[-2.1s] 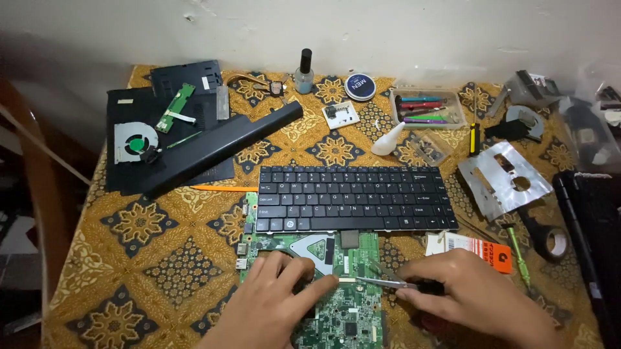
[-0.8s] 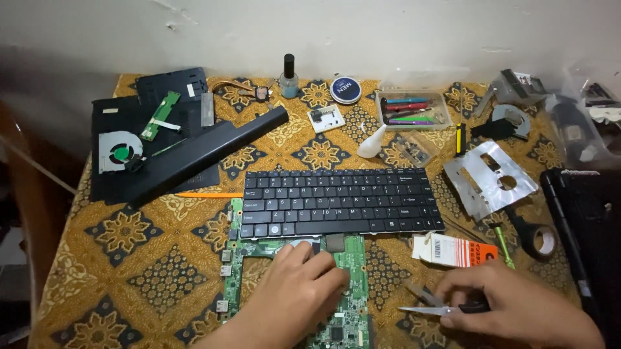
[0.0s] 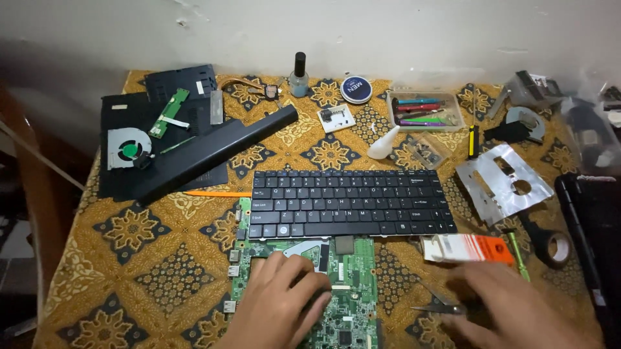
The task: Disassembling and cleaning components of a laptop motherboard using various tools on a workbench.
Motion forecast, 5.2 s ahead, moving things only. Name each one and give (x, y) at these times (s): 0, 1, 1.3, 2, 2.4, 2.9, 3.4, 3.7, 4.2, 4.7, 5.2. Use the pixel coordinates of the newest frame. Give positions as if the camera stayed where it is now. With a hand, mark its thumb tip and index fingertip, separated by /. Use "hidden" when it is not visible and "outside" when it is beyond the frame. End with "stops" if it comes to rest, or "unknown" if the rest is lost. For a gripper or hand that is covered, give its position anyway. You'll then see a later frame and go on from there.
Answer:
small glass bottle with blue label: (299, 84) (299, 84) (299, 84) (299, 84) (299, 84) (299, 84) (299, 84) (296, 87) (335, 131) (366, 209) (393, 277)
black bottle cap with brush: (300, 64) (300, 64) (300, 64) (300, 64) (300, 64) (300, 64) (300, 64) (297, 67) (341, 151) (423, 274) (403, 266)
left hand: (330, 295)/(327, 285) (334, 285)/(328, 278) (313, 290)/(312, 281) (331, 284)/(328, 281) (336, 281)/(326, 278) (298, 266)/(292, 242) (303, 92)/(286, 50) (308, 80)/(296, 79) (334, 153)/(345, 147) (409, 284)/(422, 262) (407, 294)/(407, 261)
right hand: (439, 321)/(446, 282) (346, 289)/(352, 290) (357, 286)/(354, 283) (361, 292)/(364, 293) (360, 290)/(361, 294) (399, 273)/(392, 264) (460, 253)/(454, 242) (475, 247)/(472, 249) (467, 262)/(459, 251) (424, 290)/(426, 267) (447, 334)/(447, 290)

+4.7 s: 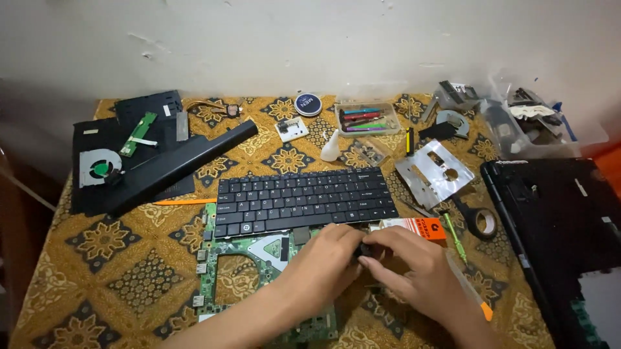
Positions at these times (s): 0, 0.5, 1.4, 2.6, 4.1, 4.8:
scissors with black and pink handles: (404, 283) (403, 284) (403, 290) (379, 308) (387, 308) (387, 306)
small glass bottle with blue label: (311, 197) (342, 257) stops
black bottle cap with brush: (366, 250) (351, 247) (385, 245) (443, 307) (424, 320) (423, 312)
left hand: (357, 261)/(368, 242) (355, 269)/(354, 242) (345, 273)/(348, 241) (369, 313)/(375, 312) (382, 305)/(382, 315) (384, 307)/(386, 317)
right hand: (365, 261)/(366, 242) (397, 306)/(395, 267) (383, 261)/(369, 233) (439, 316)/(439, 299) (410, 318)/(407, 293) (409, 303)/(402, 290)

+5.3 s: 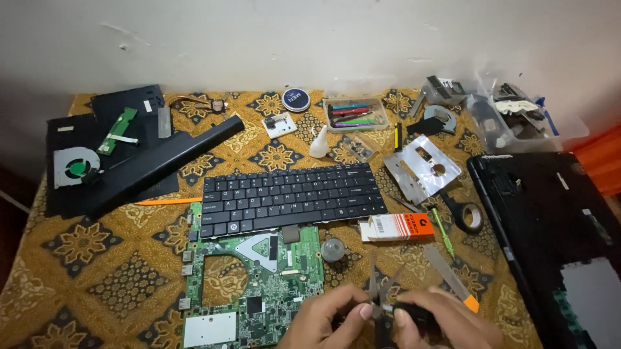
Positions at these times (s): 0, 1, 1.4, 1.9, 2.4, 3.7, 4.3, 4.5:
black bottle cap with brush: (413, 315) (421, 331) (419, 327) (447, 326) (411, 297) (398, 281) stops
left hand: (371, 304)/(375, 316) (371, 314)/(371, 329) (373, 312)/(372, 326) (369, 308)/(368, 318) (368, 309)/(367, 323) (363, 309)/(363, 318) (368, 308)/(367, 318) (368, 308)/(369, 317)
right hand: (401, 303)/(392, 302) (406, 343)/(403, 302) (398, 324)/(403, 300) (436, 325)/(428, 319) (389, 294)/(398, 288) (378, 287)/(384, 270) (381, 288)/(384, 276) (381, 297)/(385, 279)

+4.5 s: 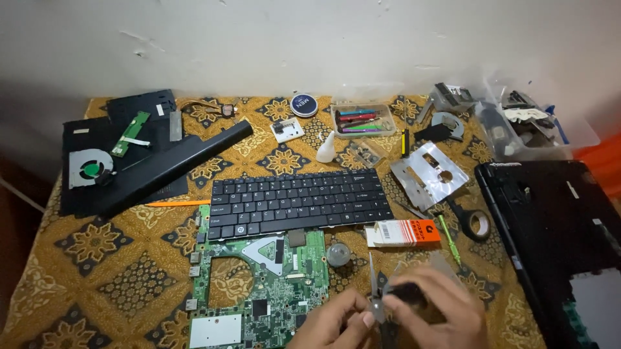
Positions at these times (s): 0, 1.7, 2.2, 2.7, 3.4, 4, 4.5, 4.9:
scissors with black and pink handles: (376, 308) (381, 315) (384, 320) (408, 322) (391, 318) (362, 324) (340, 329) (334, 329)
black bottle cap with brush: (407, 293) (416, 273) stops
green laptop motherboard: (260, 284) (260, 284) (260, 284) (260, 284) (260, 287) (222, 274) (217, 273) (217, 273)
black laptop keyboard: (297, 204) (297, 204) (297, 204) (297, 204) (297, 204) (292, 193) stops
thin orange pry tool: (178, 204) (178, 204) (178, 204) (178, 204) (178, 204) (178, 182) stops
left hand: (374, 315)/(376, 325) (382, 323)/(382, 345) (386, 327)/(388, 339) (390, 346)/(367, 348) (319, 348)/(292, 284) (225, 334)/(217, 306) outside/(319, 343) (332, 343)/(324, 326)

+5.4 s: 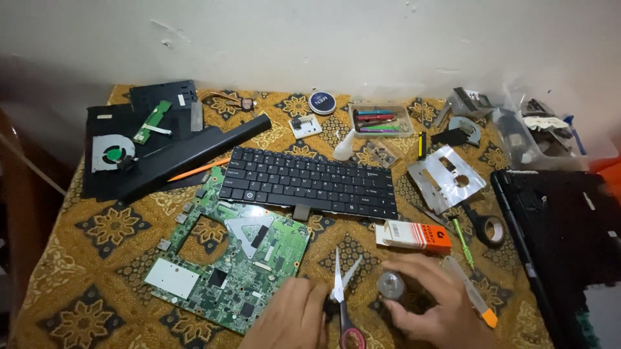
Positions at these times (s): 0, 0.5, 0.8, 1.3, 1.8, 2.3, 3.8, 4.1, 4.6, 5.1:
scissors with black and pink handles: (340, 295) (357, 312) (355, 308) (353, 310) (347, 316) (326, 304) (349, 311) stops
small glass bottle with blue label: (391, 286) (388, 303) (386, 303) (388, 305) (393, 309) (387, 303) (381, 307) (381, 306) (387, 306) (379, 306)
left hand: (335, 326)/(330, 288) (348, 332)/(359, 312) (345, 324)/(363, 302) (348, 316)/(361, 305) (342, 317)/(352, 314) (309, 309)/(329, 315) (352, 315)/(367, 300) (352, 315)/(369, 303) (353, 315)/(368, 308) (352, 316)/(361, 319)
right hand: (389, 303)/(386, 265) (384, 317)/(383, 284) (382, 310)/(378, 281) (381, 307)/(377, 278) (383, 314)/(384, 288) (379, 312)/(382, 285) (376, 313)/(376, 292) (376, 312)/(376, 292) (383, 314)/(387, 289) (375, 314)/(375, 290)

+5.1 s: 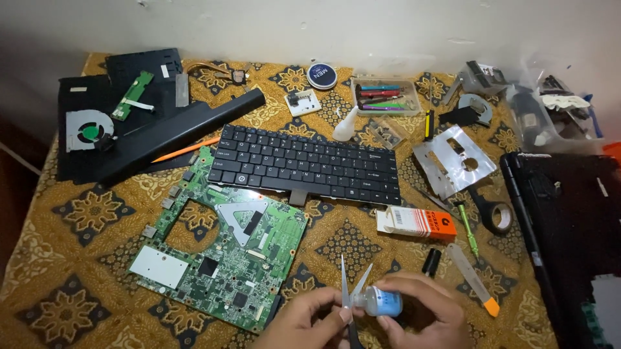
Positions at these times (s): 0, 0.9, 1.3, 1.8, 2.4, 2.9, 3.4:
small glass bottle with blue label: (379, 302) (376, 304) (376, 305) (377, 305) (377, 306) (379, 303) (398, 304)
left hand: (351, 311)/(359, 314) (350, 310)/(359, 313) (350, 309)/(359, 314) (350, 308)/(361, 311) (352, 316)/(363, 309) (352, 315)/(363, 310) (345, 299)/(364, 310)
right hand: (375, 312)/(376, 286) (371, 313)/(370, 287) (371, 312)/(370, 286) (374, 311)/(370, 286) (371, 314)/(370, 290) (376, 311)/(374, 283) (392, 317)/(400, 278)

